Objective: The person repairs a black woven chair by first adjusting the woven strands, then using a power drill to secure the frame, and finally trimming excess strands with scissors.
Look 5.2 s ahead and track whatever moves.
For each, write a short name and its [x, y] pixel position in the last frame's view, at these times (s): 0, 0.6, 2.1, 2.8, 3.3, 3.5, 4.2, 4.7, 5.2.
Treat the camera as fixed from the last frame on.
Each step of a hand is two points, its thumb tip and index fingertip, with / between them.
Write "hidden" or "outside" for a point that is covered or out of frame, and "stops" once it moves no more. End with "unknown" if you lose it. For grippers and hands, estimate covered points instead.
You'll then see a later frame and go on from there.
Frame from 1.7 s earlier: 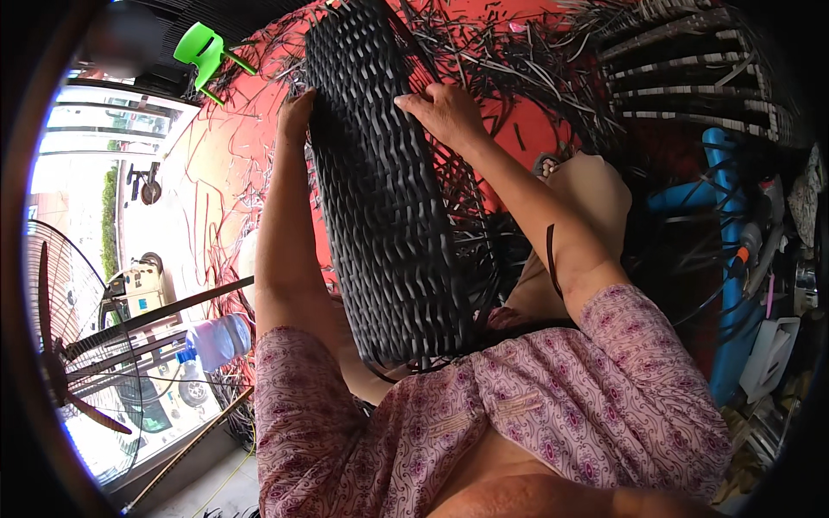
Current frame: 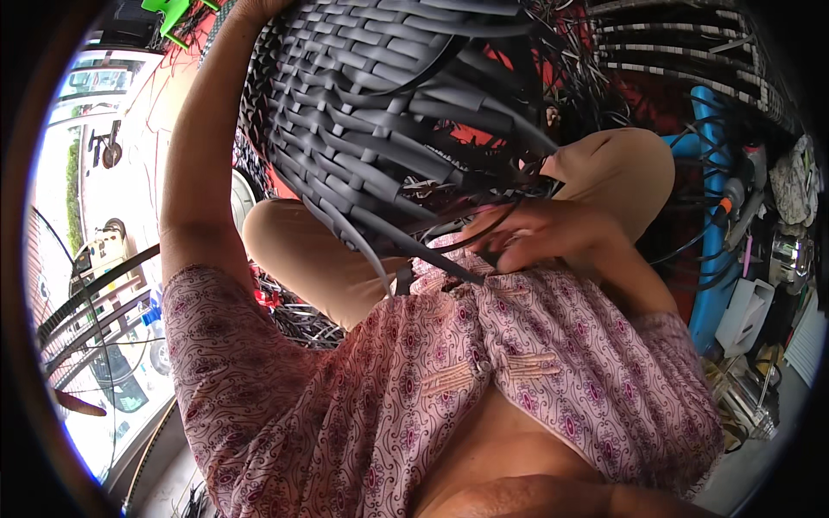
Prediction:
black woven wicker frame: [389, 97] [358, 144] [371, 173] [370, 171] [390, 168] [396, 172] [386, 174] [363, 192] [406, 188]
left hand: outside [282, 6]/[291, 18] [279, 149]/[274, 138] [298, 131]/[291, 120] [300, 126]/[290, 117] [308, 132]/[287, 129] [432, 126]/[393, 68] [489, 268]/[480, 176] [419, 126]/[386, 64]
right hand: [494, 275]/[464, 255] [481, 109]/[458, 78] [436, 195]/[430, 170] [412, 241]/[435, 234] [452, 239]/[448, 235] [449, 236]/[449, 234] [439, 242]/[446, 243] [456, 262]/[449, 245] [478, 263]/[484, 254]

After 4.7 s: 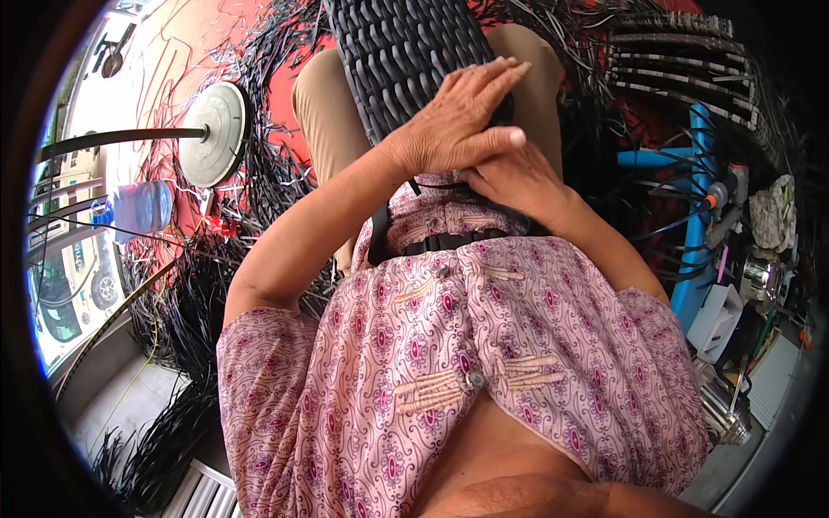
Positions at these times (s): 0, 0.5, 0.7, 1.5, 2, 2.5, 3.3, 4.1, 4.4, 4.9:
black woven wicker frame: [412, 62] [437, 91] [413, 66] [412, 54] [391, 9] outside outside outside outside outside
left hand: [524, 149]/[529, 73] [476, 35]/outside [507, 105]/[505, 38] [354, 99]/[348, 82] [284, 21]/[328, 6] outside outside outside [472, 11]/outside outside
right hand: [468, 171]/[465, 152] [492, 176]/[497, 173] [520, 146]/[518, 144] [492, 56]/[485, 53] outside outside outside outside outside outside

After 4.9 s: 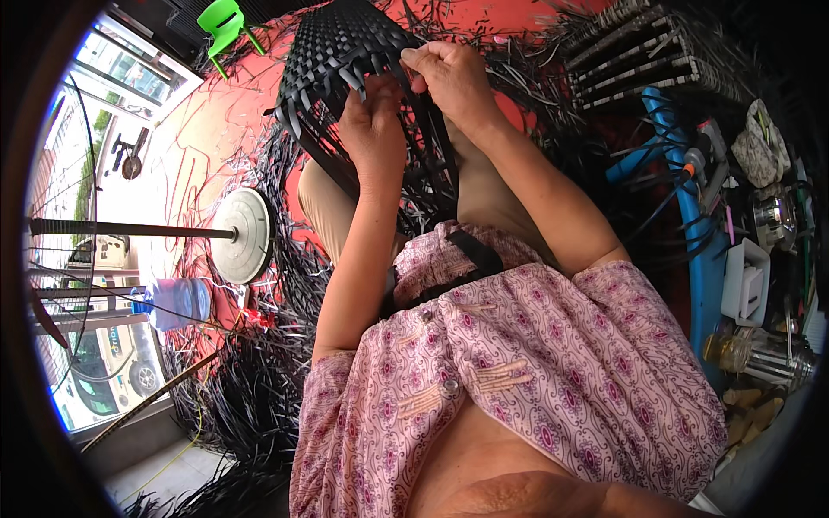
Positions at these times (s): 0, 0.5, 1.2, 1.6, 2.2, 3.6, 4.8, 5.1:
black woven wicker frame: [356, 80] [353, 75] [353, 73] [358, 73] [355, 65] [383, 64] [359, 67] [362, 61]
gray and red pneumatic staple gun: [706, 155] [706, 155] [706, 155] [706, 155] [706, 155] [706, 155] [702, 129] [583, 109]
left hand: [385, 88]/[392, 79] [383, 64]/[392, 64] [382, 54]/[385, 50] [388, 58]/[400, 55] [389, 63]/[390, 61] [373, 80]/[381, 75] [407, 61]/[400, 54] [405, 63]/[398, 54]
right hand: [403, 54]/[403, 67] [409, 50]/[416, 63] [411, 53]/[422, 70] [426, 86]/[432, 109] [465, 125]/[466, 138] [684, 135]/[704, 132] [681, 144]/[697, 112] [541, 151]/[546, 148]

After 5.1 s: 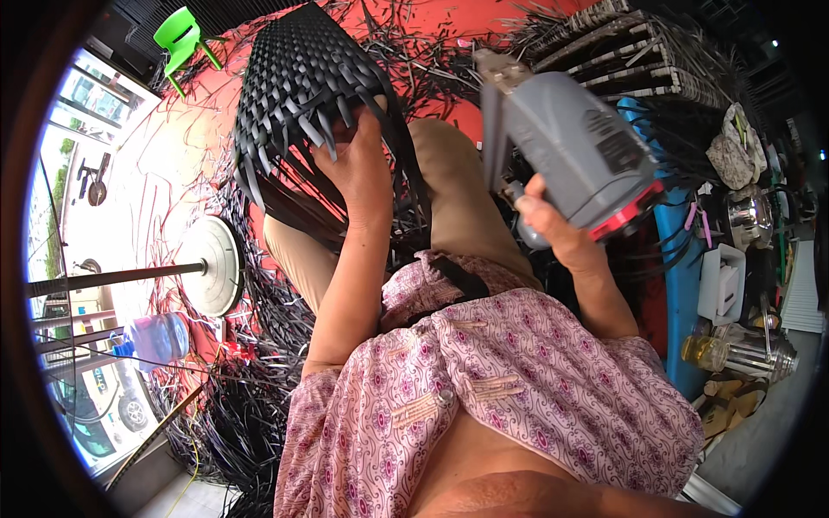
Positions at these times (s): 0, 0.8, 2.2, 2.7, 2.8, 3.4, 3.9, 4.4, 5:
black woven wicker frame: [321, 104] [311, 105] [316, 112] [317, 115] [318, 114] [356, 105] [346, 127] [341, 117] [336, 114]
gray and red pneumatic staple gun: [570, 149] [458, 169] [496, 155] [535, 149] [531, 156] [563, 158] [574, 162] [559, 165] [557, 173]
left hand: [371, 103]/[362, 92] [368, 114]/[346, 101] [366, 121]/[363, 114] [315, 89]/[362, 122] [312, 83]/[358, 118] [302, 72]/[355, 113] [359, 69]/[370, 115] [326, 91]/[366, 107] [347, 95]/[375, 103]
right hand: [526, 202]/[531, 198] [446, 218]/[441, 184] [457, 220]/[469, 202] [492, 202]/[503, 193] [491, 205]/[505, 185] [522, 206]/[536, 179] [527, 207]/[539, 196] [519, 212]/[529, 198] [519, 216]/[532, 203]

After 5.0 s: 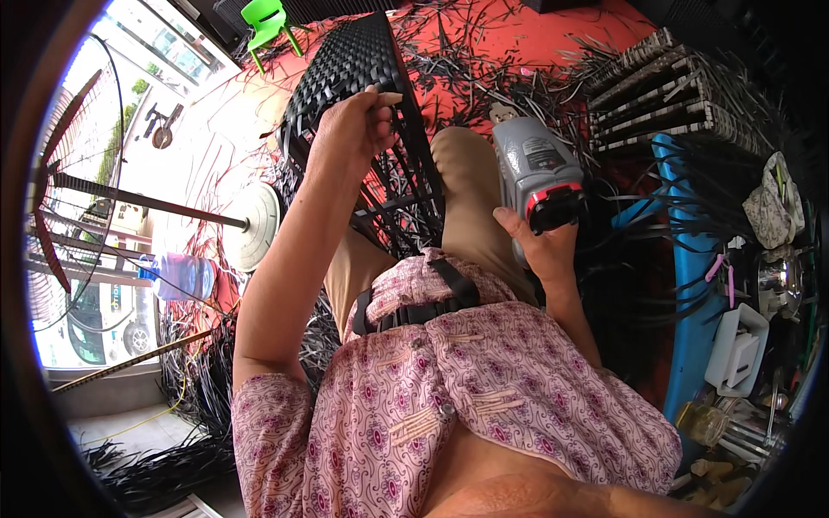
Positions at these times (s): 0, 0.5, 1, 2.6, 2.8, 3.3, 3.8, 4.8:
black woven wicker frame: [363, 101] [353, 104] [347, 108] [341, 100] [338, 102] [331, 116] [347, 107] [340, 108]
gray and red pneumatic staple gun: [535, 168] [534, 163] [495, 151] [445, 164] [444, 150] [499, 158] [504, 159] [513, 161]
left hand: [374, 87]/[396, 97] [371, 103]/[389, 116] [376, 106]/[405, 123] [392, 119]/[399, 116] [384, 109]/[403, 118] [351, 133]/[380, 135] [323, 114]/[373, 102] [351, 101]/[366, 93]
right hand: [498, 208]/[516, 200] [494, 217]/[512, 202] [451, 218]/[469, 220] [410, 202]/[420, 191] [410, 202]/[421, 200] [446, 209]/[456, 211] [454, 206]/[461, 213] [463, 205]/[470, 207]

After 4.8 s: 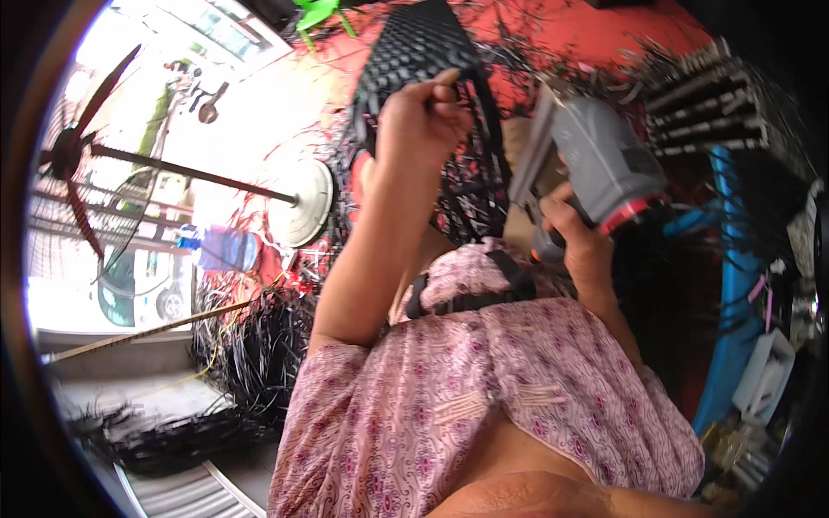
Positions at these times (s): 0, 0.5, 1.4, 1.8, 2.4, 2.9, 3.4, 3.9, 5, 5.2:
black woven wicker frame: [425, 84] [418, 86] [424, 76] [420, 81] [422, 78] [421, 80] [420, 91] [426, 95] [457, 90] [460, 97]
gray and red pneumatic staple gun: [602, 162] [594, 162] [515, 158] [505, 149] [503, 147] [498, 151] [548, 144] [571, 156] [609, 173] [599, 167]
left hand: [436, 79]/[452, 73] [440, 72]/[468, 92] [468, 116]/[467, 102] [472, 121]/[473, 103] [453, 101]/[475, 101] [454, 101]/[474, 100] [460, 135]/[485, 141] [420, 105]/[430, 109] [398, 49]/[433, 72] [418, 46]/[440, 77]
right hand: [550, 200]/[556, 202] [560, 202]/[569, 160] [480, 212]/[497, 187] [471, 204]/[488, 177] [468, 190]/[478, 170] [469, 186]/[477, 169] [501, 195]/[514, 180] [524, 200]/[536, 212] [564, 215]/[573, 213] [554, 218]/[566, 195]

